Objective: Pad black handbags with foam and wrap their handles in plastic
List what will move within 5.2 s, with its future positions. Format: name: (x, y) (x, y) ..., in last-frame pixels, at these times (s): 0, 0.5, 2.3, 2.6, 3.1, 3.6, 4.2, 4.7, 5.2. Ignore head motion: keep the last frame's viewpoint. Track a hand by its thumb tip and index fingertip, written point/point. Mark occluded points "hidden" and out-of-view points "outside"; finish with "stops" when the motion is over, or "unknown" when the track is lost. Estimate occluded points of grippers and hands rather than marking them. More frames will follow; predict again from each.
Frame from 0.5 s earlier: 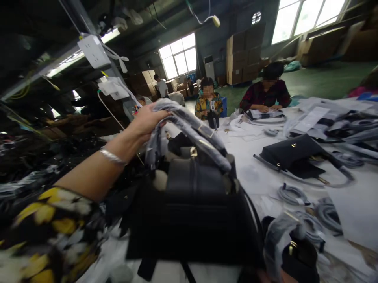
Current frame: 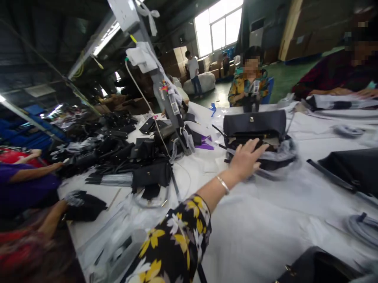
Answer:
black handbag with plastic-wrapped handle: (256, 140) (244, 127) stops
small pink case: hidden (145, 270) (145, 270) (145, 270) (148, 263) (169, 262) stops
left hand: (256, 164)/(266, 151) (170, 212)/(173, 208) outside outside outside/(152, 260) (162, 266)/(160, 255) outside/(137, 275) outside outside

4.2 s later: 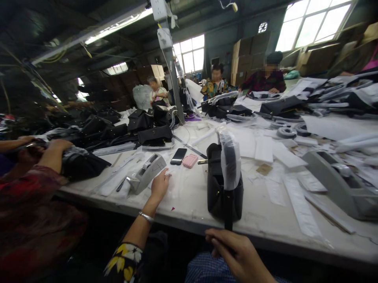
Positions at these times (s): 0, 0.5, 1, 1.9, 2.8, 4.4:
black handbag with plastic-wrapped handle: (224, 185) (224, 185) (224, 182) (223, 183) (222, 176) (215, 174)
clear plastic sleeve: (172, 186) (185, 222) (197, 231) (209, 261) (219, 225) (208, 204)
left hand: (171, 174)/(169, 170) (192, 215)/(183, 190) (197, 224)/(196, 224) (212, 255)/(213, 250) (218, 199)/(221, 197) (207, 222)/(215, 211)
right hand: (214, 243)/(205, 235) (192, 203)/(189, 200) (231, 220)/(228, 219) (217, 231)/(222, 247) (223, 206)/(222, 206) (208, 195)/(212, 210)

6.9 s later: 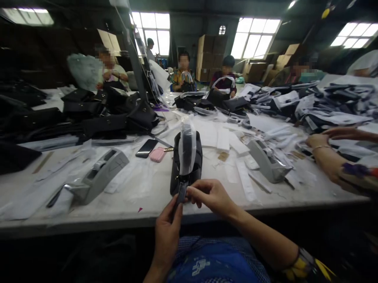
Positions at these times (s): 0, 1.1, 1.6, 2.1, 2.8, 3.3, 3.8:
black handbag with plastic-wrapped handle: (187, 165) (185, 165) (185, 166) (185, 166) (196, 173) (199, 177) (204, 174)
clear plastic sleeve: (181, 195) (183, 196) (183, 198) (182, 200) (244, 219) hidden hidden
left hand: (183, 204)/(180, 194) (184, 201)/(188, 212) (181, 203)/(185, 212) (181, 202)/(186, 203) (154, 186)/(151, 176) (191, 206)/(186, 200) (191, 211)/(195, 217)
right hand: (187, 191)/(188, 200) (177, 196)/(179, 198) (184, 208)/(176, 196) (179, 190)/(170, 196) (192, 71)/(198, 90) (202, 110)/(203, 106) (191, 202)/(188, 204)

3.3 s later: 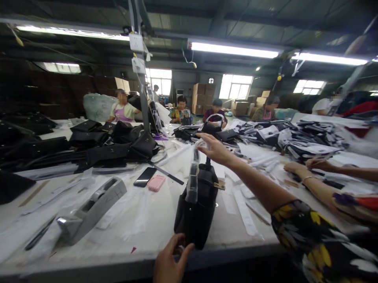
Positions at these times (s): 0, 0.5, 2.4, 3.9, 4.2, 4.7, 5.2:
black handbag with plastic-wrapped handle: (197, 206) (202, 203) (206, 197) (202, 195) (201, 195) (202, 198) (206, 196)
clear plastic sleeve: hidden hidden (134, 202) outside outside (166, 274) (189, 237)
left hand: (190, 242)/(184, 234) (191, 246)/(195, 255) (140, 184)/(138, 185) (158, 268)/(150, 250) (157, 268)/(149, 250) (167, 250)/(159, 239) (193, 208)/(186, 202)
right hand: (198, 145)/(198, 141) (190, 234)/(187, 238) (190, 242)/(186, 239) (184, 226)/(179, 222) (184, 227)/(180, 223) (180, 232)/(175, 229) (195, 220)/(193, 232)

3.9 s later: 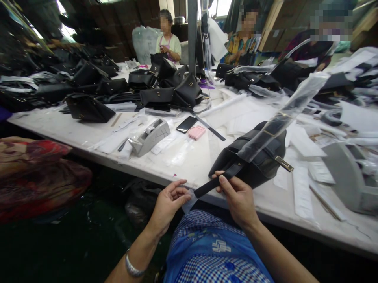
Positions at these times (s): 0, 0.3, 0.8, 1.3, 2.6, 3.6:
black handbag with plastic-wrapped handle: (253, 157) (252, 157) (251, 160) (258, 160) (247, 162) (241, 164)
clear plastic sleeve: (188, 204) (189, 204) (198, 203) (224, 188) (224, 180) (221, 177)
left hand: (192, 196)/(186, 181) (191, 195)/(186, 181) (201, 189)/(195, 178) (236, 166)/(228, 158) (224, 201)/(231, 192) (226, 186)/(215, 178)
right hand: (221, 178)/(216, 173) (221, 179)/(217, 173) (216, 181)/(210, 176) (236, 178)/(228, 186) (230, 170)/(228, 185) outside

